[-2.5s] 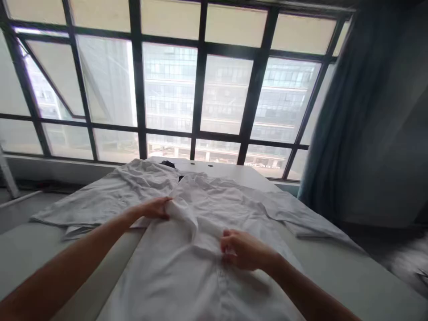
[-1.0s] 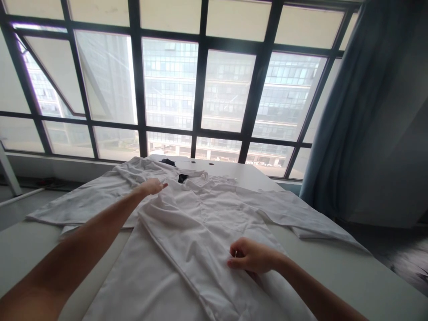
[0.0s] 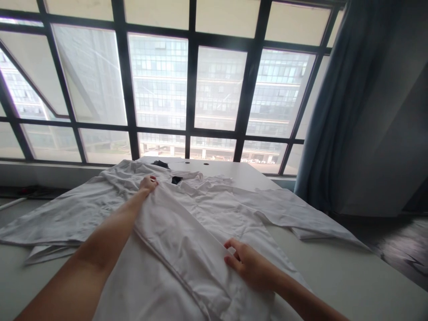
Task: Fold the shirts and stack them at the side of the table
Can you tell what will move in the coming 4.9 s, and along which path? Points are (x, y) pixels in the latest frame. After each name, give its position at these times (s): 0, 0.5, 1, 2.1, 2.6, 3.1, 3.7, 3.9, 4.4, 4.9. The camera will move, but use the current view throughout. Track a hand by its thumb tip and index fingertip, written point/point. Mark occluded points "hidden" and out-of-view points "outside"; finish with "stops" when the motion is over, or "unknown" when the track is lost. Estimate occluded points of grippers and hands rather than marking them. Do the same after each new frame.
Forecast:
white long-sleeved shirt: (197, 239) (199, 240) (198, 244) (205, 249) (198, 250) (199, 249) (194, 256) (193, 255) (188, 261) (192, 249)
left hand: (158, 182)/(156, 181) (170, 205)/(168, 197) (170, 210)/(170, 201) (153, 216)/(152, 205) (153, 216)/(152, 205) (152, 216)/(154, 205) (158, 214)/(161, 217) (156, 247)/(158, 233) (108, 316)/(132, 300) outside/(191, 274)
right hand: (226, 257)/(222, 251) (208, 290)/(200, 253) (209, 312)/(197, 260) (267, 211)/(272, 214) unknown

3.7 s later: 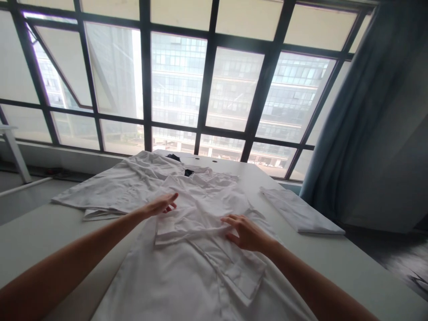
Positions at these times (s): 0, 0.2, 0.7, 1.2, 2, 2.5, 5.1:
white long-sleeved shirt: (207, 230) (206, 230) (204, 231) (204, 226) (203, 222) stops
left hand: (180, 195)/(179, 199) (180, 218)/(178, 210) (156, 250)/(164, 250) (190, 269)/(207, 240) (192, 278)/(209, 244) (177, 180)/(175, 177) (149, 218)/(139, 221)
right hand: (227, 235)/(218, 222) (238, 222)/(230, 214) (242, 226)/(238, 228) (234, 208)/(236, 202) (235, 190)/(238, 188) (234, 190)/(239, 189) unknown

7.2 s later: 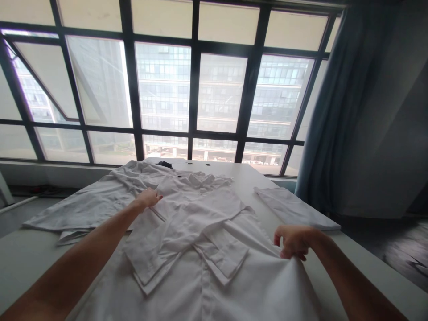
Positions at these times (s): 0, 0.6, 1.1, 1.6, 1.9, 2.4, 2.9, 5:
white long-sleeved shirt: (199, 228) (198, 226) (198, 227) (199, 226) (200, 225) (199, 224) (199, 224) (205, 249)
left hand: (163, 197)/(157, 197) (158, 190)/(155, 193) (154, 200)/(153, 200) (168, 185)/(164, 190) (168, 181)/(166, 185) (173, 183)/(170, 177) (177, 190)/(174, 185) (135, 250)/(133, 248)
right hand: (285, 262)/(277, 248) (245, 208)/(240, 205) (253, 211)/(250, 212) (233, 194)/(238, 196) (234, 191)/(237, 193) (229, 189)/(231, 187) (226, 190)/(229, 186) (269, 236)/(274, 240)

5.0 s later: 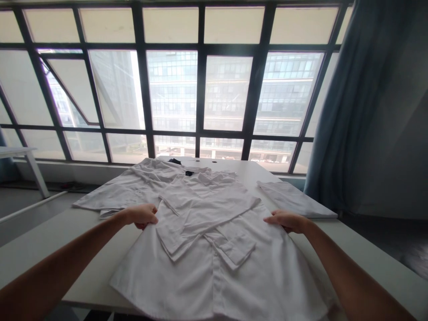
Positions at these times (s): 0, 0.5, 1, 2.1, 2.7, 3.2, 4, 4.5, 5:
white long-sleeved shirt: (211, 225) (223, 225) (222, 223) (209, 222) (211, 220) (211, 212) (210, 208) (210, 207) (209, 215)
left hand: (157, 222)/(155, 221) (197, 234)/(197, 237) (198, 222)/(192, 228) (201, 217)/(201, 220) (203, 200)/(210, 198) (204, 191)/(205, 191) (212, 180)/(209, 183) (208, 177)/(205, 177) (208, 178)/(206, 177)
right hand: (266, 217)/(269, 221) (262, 216)/(258, 219) (258, 219)/(253, 218) (217, 242)/(211, 229) (199, 239)/(206, 246) (197, 251)/(199, 232) (197, 260)/(191, 243) (204, 245)/(197, 241) unknown

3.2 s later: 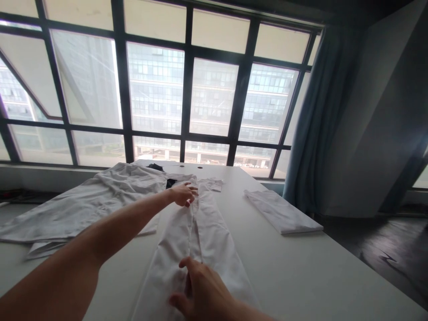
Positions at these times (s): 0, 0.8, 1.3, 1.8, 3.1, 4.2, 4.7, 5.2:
white long-sleeved shirt: (194, 235) (193, 228) (193, 226) (192, 233) (194, 246) (191, 229) stops
left hand: (187, 206)/(188, 206) (196, 190)/(194, 194) (193, 186)/(189, 187) (192, 188)/(190, 187) (174, 211)/(183, 211) (184, 191)/(178, 196) (181, 190)/(177, 190) (184, 197)/(181, 191)
right hand: (174, 305)/(178, 268) (173, 319)/(166, 286) (184, 295)/(174, 287) unknown

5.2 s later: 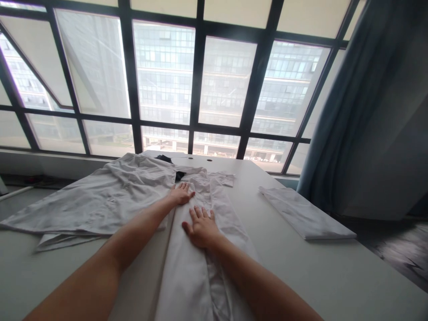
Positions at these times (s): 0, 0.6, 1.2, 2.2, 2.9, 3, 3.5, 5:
white long-sleeved shirt: (204, 228) (210, 244) (210, 250) hidden (207, 230) (207, 231) (209, 248) (207, 221)
left hand: (194, 192)/(191, 185) (198, 244)/(200, 222) (199, 261)/(201, 236) unknown
right hand: (182, 222)/(190, 209) (221, 231)/(221, 218) (223, 239)/(221, 223) unknown

